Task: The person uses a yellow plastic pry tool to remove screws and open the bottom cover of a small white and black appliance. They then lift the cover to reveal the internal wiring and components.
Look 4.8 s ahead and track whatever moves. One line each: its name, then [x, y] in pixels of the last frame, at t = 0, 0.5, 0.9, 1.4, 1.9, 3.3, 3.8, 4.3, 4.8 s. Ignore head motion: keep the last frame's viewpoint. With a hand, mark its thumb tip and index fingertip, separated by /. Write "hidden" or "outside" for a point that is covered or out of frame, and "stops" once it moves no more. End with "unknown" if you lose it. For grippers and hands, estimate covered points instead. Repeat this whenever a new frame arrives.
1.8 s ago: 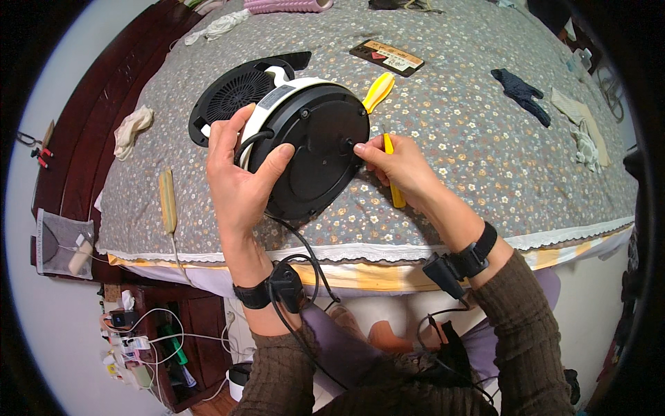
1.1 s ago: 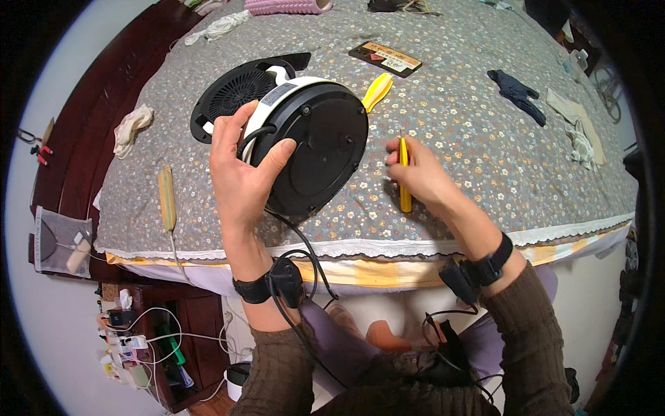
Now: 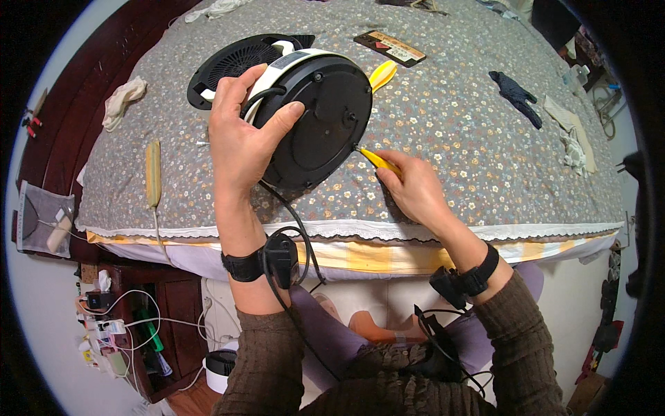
slim yellow screwdriver tool: [381, 163] [375, 161] [366, 163] [365, 159] [367, 159] [370, 157] [381, 162] [378, 157] [376, 156]
left hand: [301, 108]/[267, 71] [288, 107]/[261, 75] [274, 106]/[250, 75] [270, 107]/[245, 75] [275, 104]/[249, 74] [278, 105]/[250, 74] [268, 105]/[244, 74] stops
right hand: [380, 169]/[380, 156] [370, 165]/[372, 159] [362, 168]/[368, 168] [363, 158]/[366, 166] [366, 160]/[366, 159] [367, 154]/[371, 149] [384, 170]/[391, 163] [380, 166]/[387, 160] [377, 164]/[385, 159]

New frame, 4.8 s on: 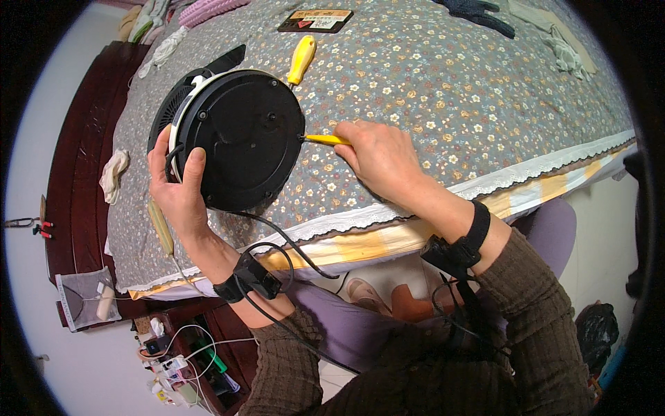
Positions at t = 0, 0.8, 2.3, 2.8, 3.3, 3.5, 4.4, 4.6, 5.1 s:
slim yellow screwdriver tool: [334, 140] [328, 144] [327, 140] [327, 137] [341, 140] [330, 158] [302, 199] stops
right hand: [337, 149]/[345, 139] [330, 152]/[335, 148] [328, 133]/[327, 130] [328, 132]/[329, 130] [345, 142]/[347, 136] [337, 162]/[340, 153] [306, 207]/[311, 203] [308, 207]/[309, 200] [304, 208]/[312, 206]

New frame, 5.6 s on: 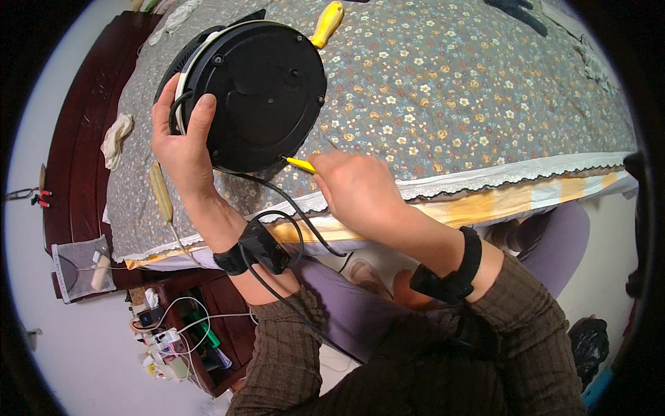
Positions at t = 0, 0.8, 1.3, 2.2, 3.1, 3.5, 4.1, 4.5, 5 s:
white and black desk fan: [245, 89] [241, 92] [235, 90] [230, 92] [230, 92] [228, 93] [219, 93] stops
slim yellow screwdriver tool: [313, 168] [307, 170] [310, 173] [313, 162] [313, 156] [311, 147] [262, 154] [258, 153] [255, 151]
left hand: [210, 95]/[185, 80] [216, 94]/[189, 79] [155, 120]/[179, 87] [160, 119]/[183, 84] [163, 116]/[185, 83] stops
right hand: [318, 179]/[321, 168] [304, 160]/[308, 184] [305, 165]/[311, 182] [316, 164]/[318, 157] [312, 149]/[314, 147] [302, 155]/[320, 157] [273, 163]/[271, 147] [261, 162]/[262, 148] [257, 158]/[267, 158]

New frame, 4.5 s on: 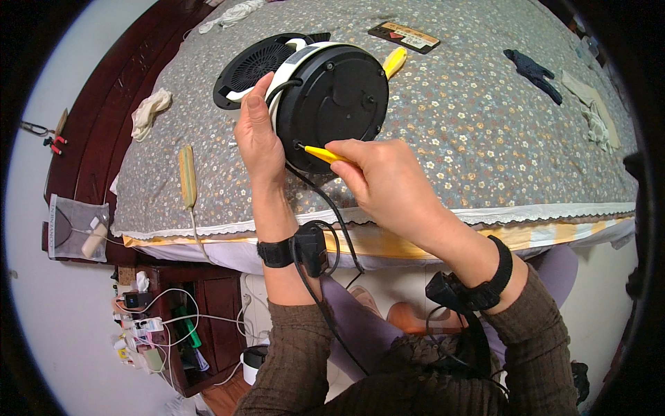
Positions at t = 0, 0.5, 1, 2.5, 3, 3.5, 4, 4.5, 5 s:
white and black desk fan: [303, 96] [302, 97] [297, 100] stops
slim yellow screwdriver tool: [331, 157] [330, 155] [322, 155] [334, 158] [338, 152] [339, 144] [337, 144] [338, 141] [341, 138]
left hand: [249, 93]/[274, 76] [251, 96]/[273, 78] [237, 108]/[253, 87] [324, 150]/[285, 134] [329, 148]/[288, 132] [329, 146]/[290, 132] stops
right hand: [334, 166]/[335, 155] [333, 161]/[338, 164] [333, 169]/[341, 167] [339, 167]/[337, 152] [339, 162]/[345, 149] [341, 152]/[359, 149] [341, 151]/[348, 139] [345, 150]/[353, 144] [345, 141]/[353, 135]

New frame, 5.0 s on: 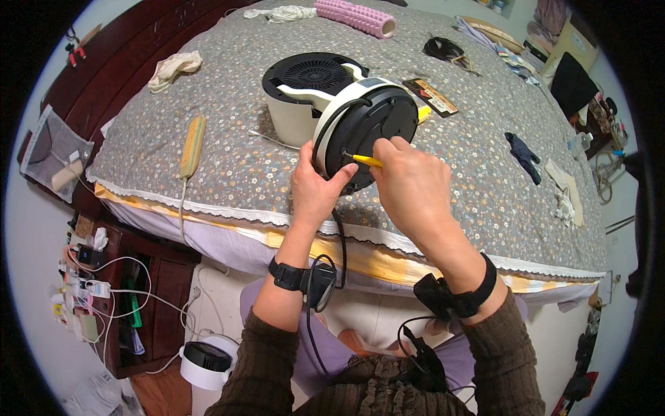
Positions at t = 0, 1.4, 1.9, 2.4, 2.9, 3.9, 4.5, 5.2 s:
slim yellow screwdriver tool: [376, 163] [429, 134] [428, 196] [393, 187] [382, 178] [377, 174] [377, 171] [378, 167]
left hand: [354, 166]/[323, 145] [336, 155]/[325, 140] [361, 172]/[317, 132] [359, 167]/[323, 138] stops
right hand: [380, 167]/[386, 164] [414, 150]/[414, 104] [424, 210]/[426, 190] [401, 198]/[399, 183] [386, 188]/[387, 174] [381, 182]/[386, 184] [378, 175]/[388, 180] [382, 176]/[386, 172]

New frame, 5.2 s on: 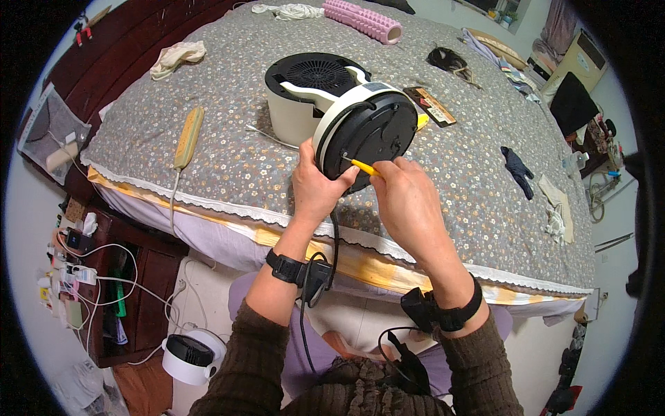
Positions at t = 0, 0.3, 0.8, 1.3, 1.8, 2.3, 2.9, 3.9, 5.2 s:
white and black desk fan: [340, 118] [340, 117] [342, 120] [345, 119] [346, 122] [346, 122] [345, 121] [348, 122] [350, 126]
slim yellow screwdriver tool: [373, 172] [378, 168] [372, 210] [367, 207] [366, 206] [366, 204] [369, 200] [403, 184] [395, 185]
right hand: [377, 181]/[381, 177] [379, 178]/[379, 166] [375, 217]/[374, 208] [371, 214]/[369, 205] [368, 204]/[368, 197] [366, 209]/[370, 202] [372, 204]/[377, 198] [406, 188]/[403, 182] [398, 187]/[392, 187]

